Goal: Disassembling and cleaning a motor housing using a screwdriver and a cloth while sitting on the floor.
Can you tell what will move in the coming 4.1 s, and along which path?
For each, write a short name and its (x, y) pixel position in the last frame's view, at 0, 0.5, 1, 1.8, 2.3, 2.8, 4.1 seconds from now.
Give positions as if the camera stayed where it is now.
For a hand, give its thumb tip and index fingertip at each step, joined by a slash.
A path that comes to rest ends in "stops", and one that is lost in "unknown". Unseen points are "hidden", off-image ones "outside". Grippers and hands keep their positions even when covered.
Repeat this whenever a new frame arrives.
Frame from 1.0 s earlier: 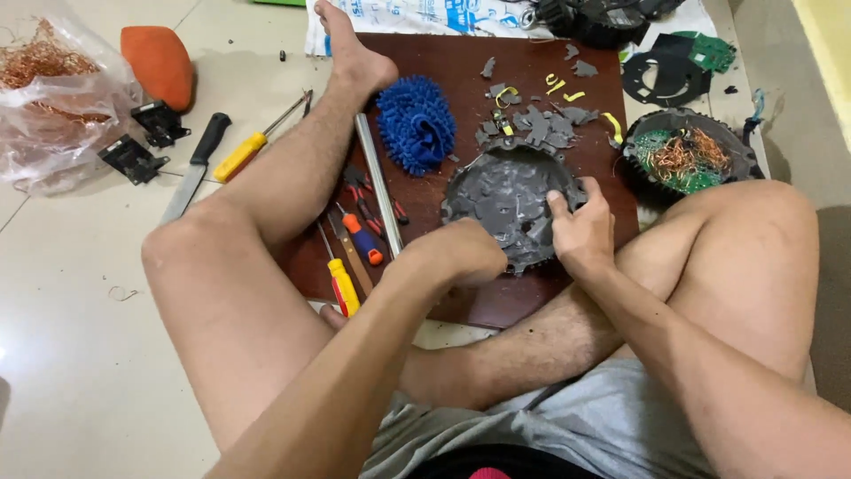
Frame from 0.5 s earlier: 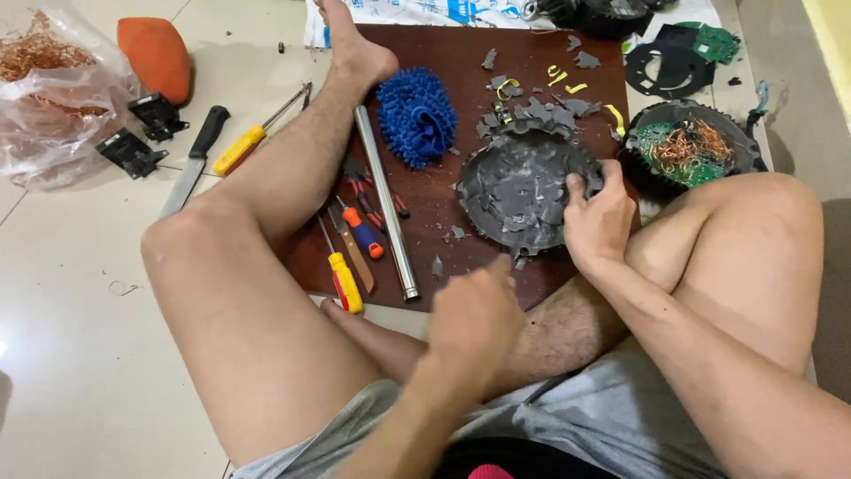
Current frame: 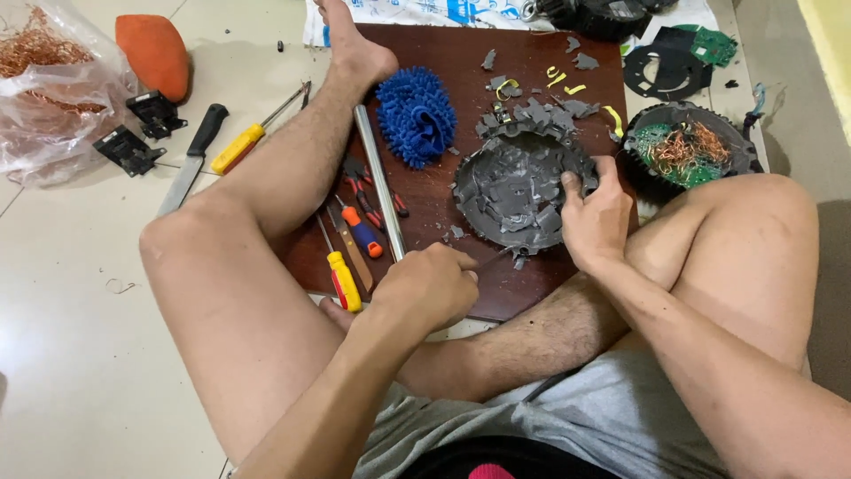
thin metal screwdriver: (487, 262) hidden hidden hidden (484, 245) (430, 241) (412, 239)
round gray motor cover: (519, 189) (521, 187) (526, 180) (525, 179) (532, 185) (513, 198) (658, 125)
black plastic motor housing: (596, 15) (596, 15) (596, 15) (596, 15) (596, 15) (596, 15) (538, 3)
left hand: (463, 270)/(472, 267) (497, 245)/(482, 250) (511, 290)/(508, 295) (474, 250)/(474, 254) (471, 266)/(476, 257) (426, 266)/(420, 261) (411, 261)/(423, 286)
right hand: (567, 177)/(584, 159) (571, 172)/(590, 159) (571, 171)/(595, 156) (574, 175)/(588, 167) (584, 181)/(603, 174) (524, 198)/(531, 187) (594, 38)/outside

